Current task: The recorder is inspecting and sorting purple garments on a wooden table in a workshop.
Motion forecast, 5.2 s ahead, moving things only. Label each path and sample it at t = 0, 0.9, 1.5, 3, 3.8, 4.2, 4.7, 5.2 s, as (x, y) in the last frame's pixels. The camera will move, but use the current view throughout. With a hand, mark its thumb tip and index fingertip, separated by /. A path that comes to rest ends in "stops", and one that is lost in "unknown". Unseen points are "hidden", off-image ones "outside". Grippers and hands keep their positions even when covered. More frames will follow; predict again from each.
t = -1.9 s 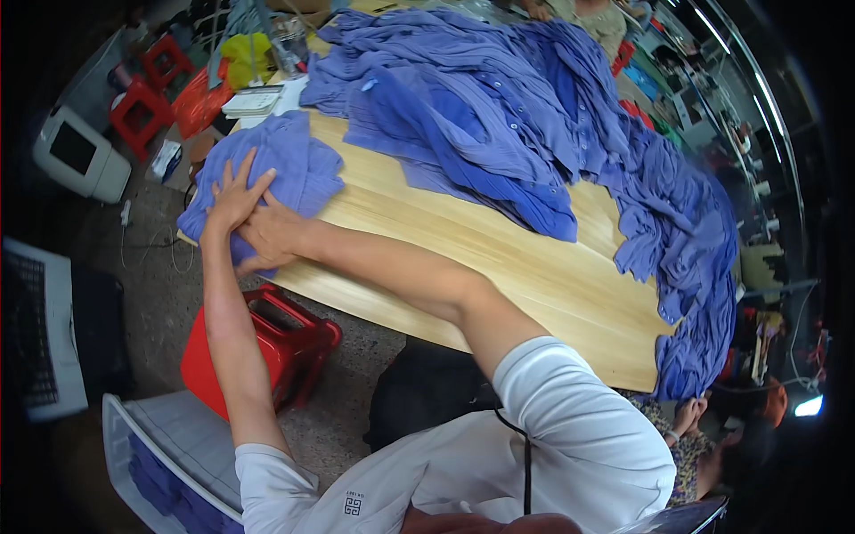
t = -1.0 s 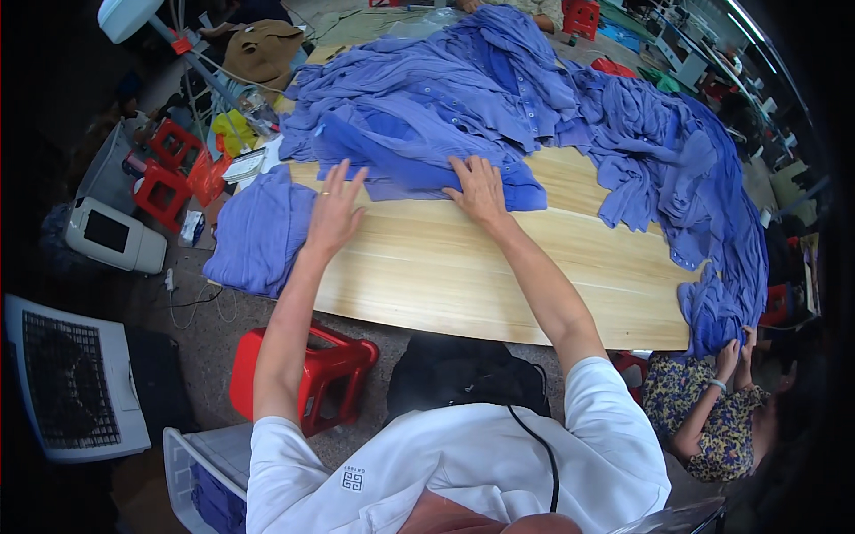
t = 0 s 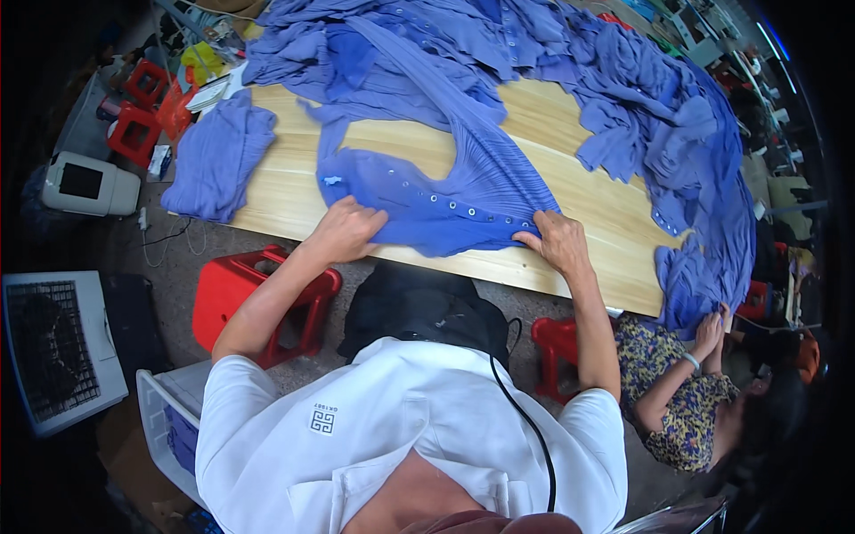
purple ribbed top with hook-and-eye front: (441, 200) (455, 210) (410, 191) (464, 137) (463, 171) (438, 165) (432, 170) (411, 172)
left hand: (379, 245)/(378, 226) (380, 193)/(388, 176) (306, 136)/(315, 128) (396, 153)/(405, 149) (391, 213)/(393, 182) (380, 149)/(394, 161) (340, 124)/(353, 131) (349, 117)/(380, 130)
right hand: (512, 239)/(539, 228) (581, 238)/(572, 222) (482, 178)/(509, 146) (426, 183)/(429, 170) (485, 207)/(475, 186) (491, 131)/(495, 110) (445, 263)/(450, 250) (466, 235)/(463, 213)

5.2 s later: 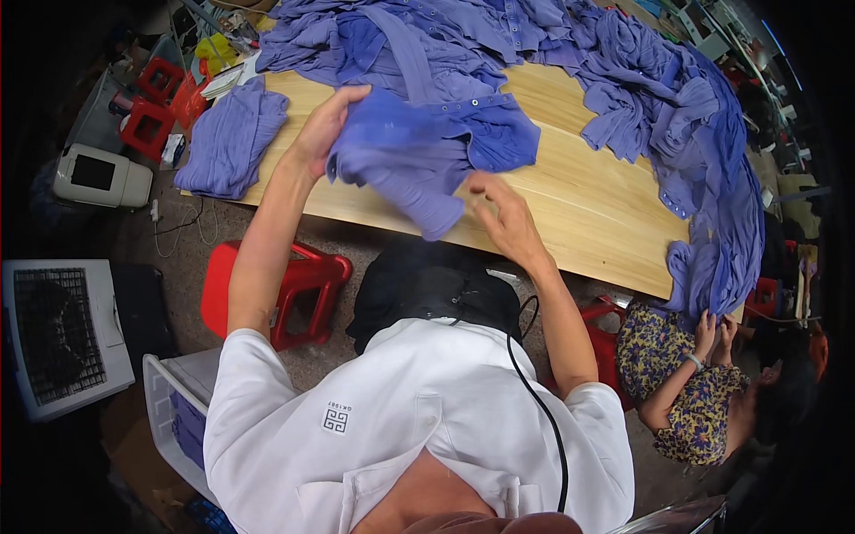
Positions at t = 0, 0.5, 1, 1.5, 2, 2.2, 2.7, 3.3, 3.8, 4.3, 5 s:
purple ribbed top with hook-and-eye front: (421, 147) (476, 194) (494, 220) (515, 196) (478, 172) (495, 200) (485, 186) (488, 184) (460, 165) (464, 167) (467, 171)
left hand: (361, 89)/(391, 102) (385, 307)/(380, 297) (429, 327)/(415, 323) (428, 258)/(425, 258) (401, 170)/(405, 187) (387, 189)/(387, 210) (356, 173)/(383, 178) (421, 174)/(401, 155) (326, 125)/(308, 143) (384, 121)/(361, 111) (345, 135)/(347, 117)
right hand: (474, 207)/(470, 186) (576, 184)/(576, 155) (623, 204)/(624, 195) (618, 151)/(635, 142) (597, 151)/(594, 140) (604, 172)/(599, 171) (610, 138)/(602, 144) (548, 161)/(570, 146) (575, 135)/(572, 123) (570, 158)/(585, 151) (580, 174)/(586, 166)

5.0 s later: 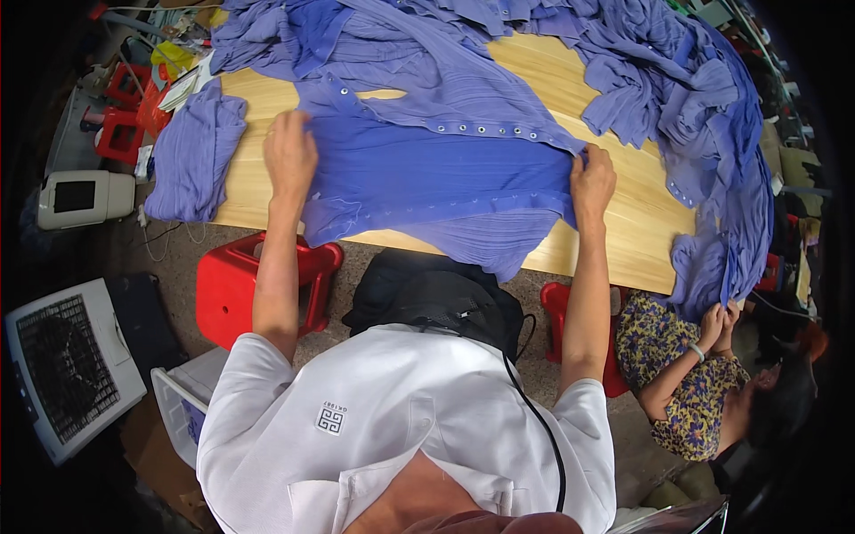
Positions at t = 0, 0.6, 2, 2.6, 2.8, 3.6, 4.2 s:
left hand: (308, 136)/(307, 117) (342, 122)/(346, 111) (348, 215)/(349, 208) (334, 187)/(332, 175) (347, 192)/(335, 181) (324, 167)/(334, 153) (339, 159)/(335, 142)
right hand: (576, 155)/(583, 147) (556, 134)/(557, 127) (596, 184)/(591, 188) (594, 151)/(601, 156) (599, 156)/(607, 159) (339, 199)/(330, 181) (342, 196)/(334, 188)

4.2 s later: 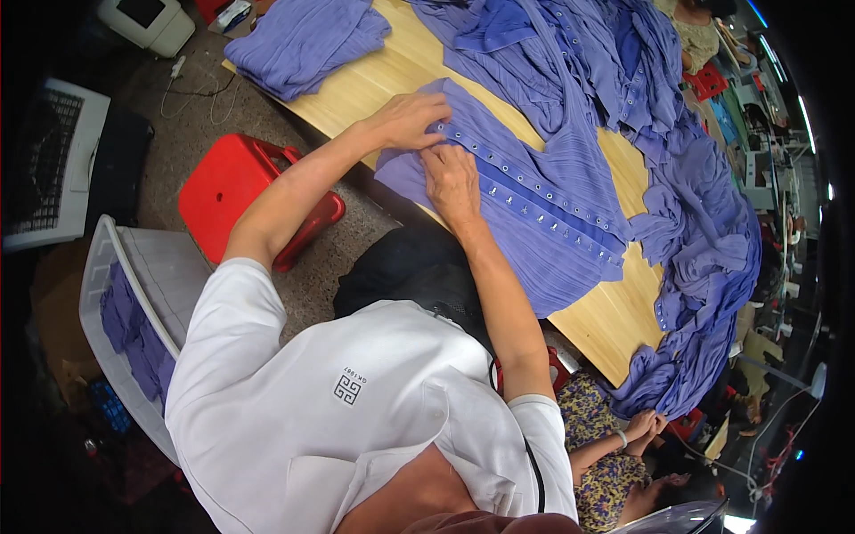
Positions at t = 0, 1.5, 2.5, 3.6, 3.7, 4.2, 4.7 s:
left hand: (438, 133)/(445, 117) (432, 141)/(437, 138) (431, 144)/(437, 140) (435, 152)/(438, 142) (431, 161)/(436, 147) (413, 152)/(415, 144) (434, 149)/(438, 145)
right hand: (422, 164)/(421, 153) (440, 146)/(447, 144) (441, 147)/(447, 147) (439, 170)/(445, 157) (438, 175)/(442, 165) (441, 173)/(441, 162) (446, 175)/(442, 165)

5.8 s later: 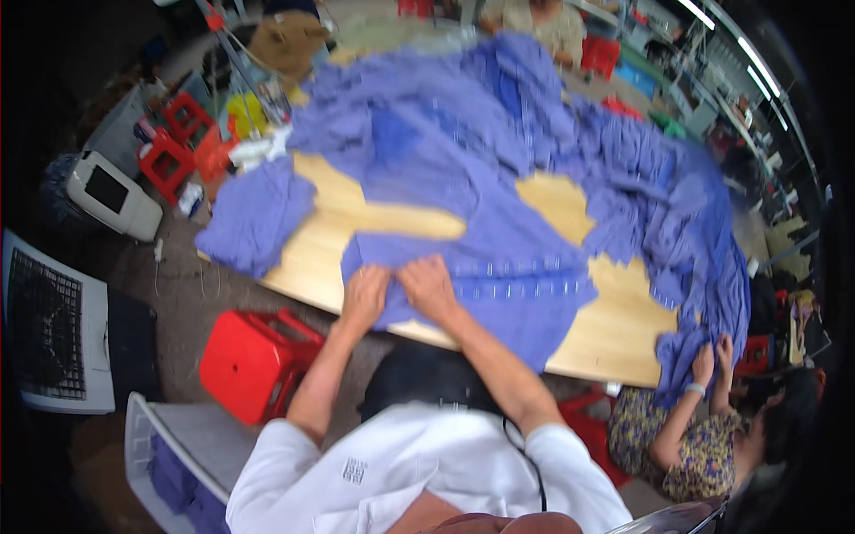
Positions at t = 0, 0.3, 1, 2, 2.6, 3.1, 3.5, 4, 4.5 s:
left hand: (386, 279)/(386, 276) (398, 291)/(393, 282) (406, 278)/(409, 273) stops
right hand: (404, 282)/(403, 278) (414, 292)/(411, 279) stops

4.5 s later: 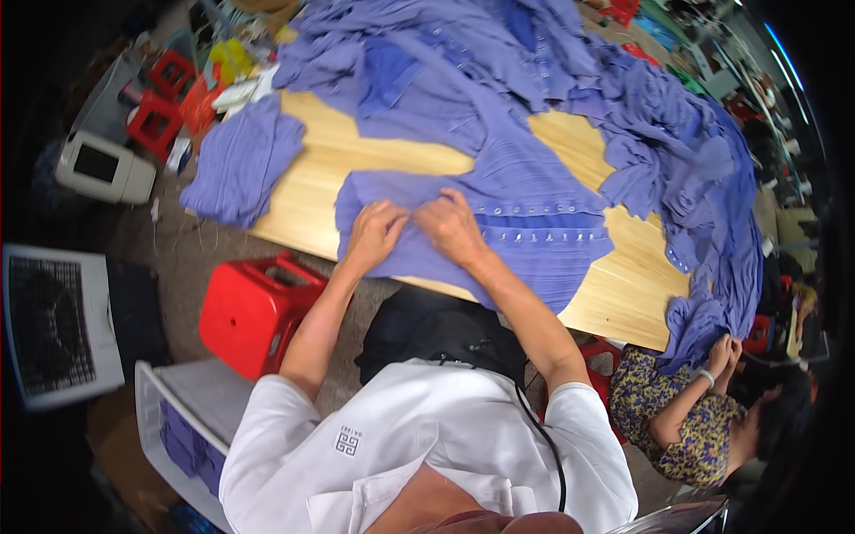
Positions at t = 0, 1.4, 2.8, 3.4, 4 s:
left hand: (403, 220)/(404, 217) (407, 238)/(420, 219) (417, 219)/(418, 214) stops

